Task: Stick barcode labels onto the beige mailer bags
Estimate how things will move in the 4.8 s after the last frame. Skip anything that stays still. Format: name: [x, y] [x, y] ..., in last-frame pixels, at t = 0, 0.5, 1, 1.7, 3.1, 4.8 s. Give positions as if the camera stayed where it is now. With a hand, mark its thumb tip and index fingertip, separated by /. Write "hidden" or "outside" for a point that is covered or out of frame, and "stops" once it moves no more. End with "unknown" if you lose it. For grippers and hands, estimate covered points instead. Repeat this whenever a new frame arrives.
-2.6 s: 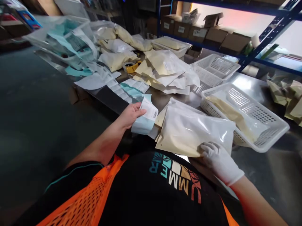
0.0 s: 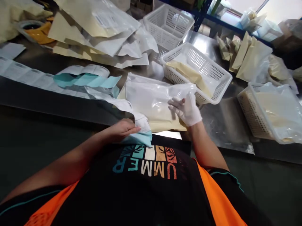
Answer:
label strip with blue backing: [139, 127] [136, 126] [132, 124] [133, 124] [131, 124] [118, 109]
beige mailer bag: [157, 102] [157, 102] [157, 102] [157, 102] [157, 102] [131, 36]
white barcode label: hidden [192, 104] [175, 108] [175, 108] hidden hidden
white barcode label: hidden hidden [132, 117] [132, 117] [132, 117] [116, 98]
right hand: [192, 94]/[186, 102] [201, 98]/[198, 103] [179, 101]/[183, 105] [178, 102]/[181, 105] [165, 118]/[170, 103] [159, 50]/[160, 42]

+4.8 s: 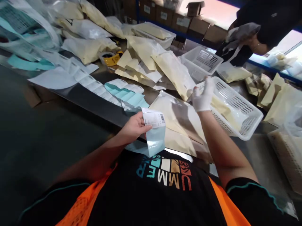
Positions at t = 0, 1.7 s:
white barcode label: [154, 119] [195, 122]
right hand: [195, 85]/[196, 79] [200, 122]/[200, 123]

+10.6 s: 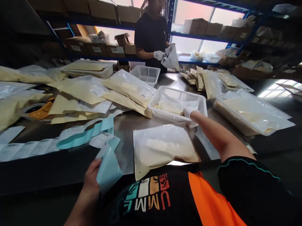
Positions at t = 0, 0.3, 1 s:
beige mailer bag with black lettering: hidden [177, 88] [153, 145]

